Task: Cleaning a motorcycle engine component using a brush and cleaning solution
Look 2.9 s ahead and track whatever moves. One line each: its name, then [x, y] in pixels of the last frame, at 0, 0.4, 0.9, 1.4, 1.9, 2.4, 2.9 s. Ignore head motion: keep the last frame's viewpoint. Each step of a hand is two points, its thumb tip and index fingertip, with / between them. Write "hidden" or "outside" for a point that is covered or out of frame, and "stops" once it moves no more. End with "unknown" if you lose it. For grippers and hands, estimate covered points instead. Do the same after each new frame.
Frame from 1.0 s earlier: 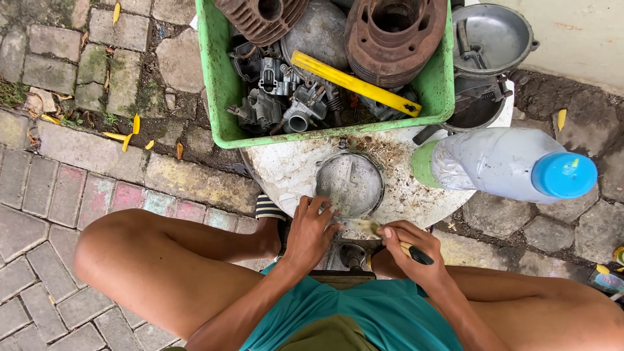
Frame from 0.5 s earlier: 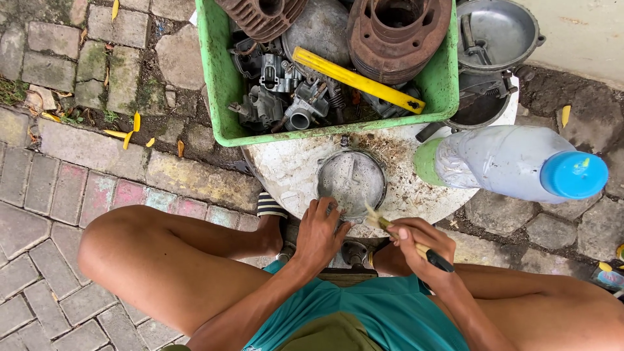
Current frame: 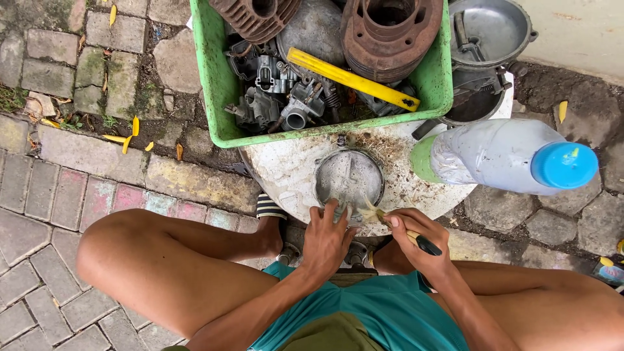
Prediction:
round grey metal engine cover: [349, 182] [348, 180] [347, 180] [337, 179] [336, 177] [338, 177] [331, 174]
wooden paintbrush with black-tipped handle: [402, 230] [408, 231] [417, 210] [409, 209] [404, 213] [400, 206] [408, 205]
left hand: [354, 228]/[346, 212] [366, 223]/[356, 209] [358, 219]/[352, 214] [324, 213]/[328, 213] [341, 216]/[342, 210] [341, 211]/[343, 210] [324, 209]/[333, 200]
right hand: [393, 218]/[383, 219] [398, 221]/[389, 219] [414, 200]/[399, 200] [407, 199]/[390, 197] [399, 202]/[383, 204] [396, 198]/[380, 196] [407, 206]/[391, 196]

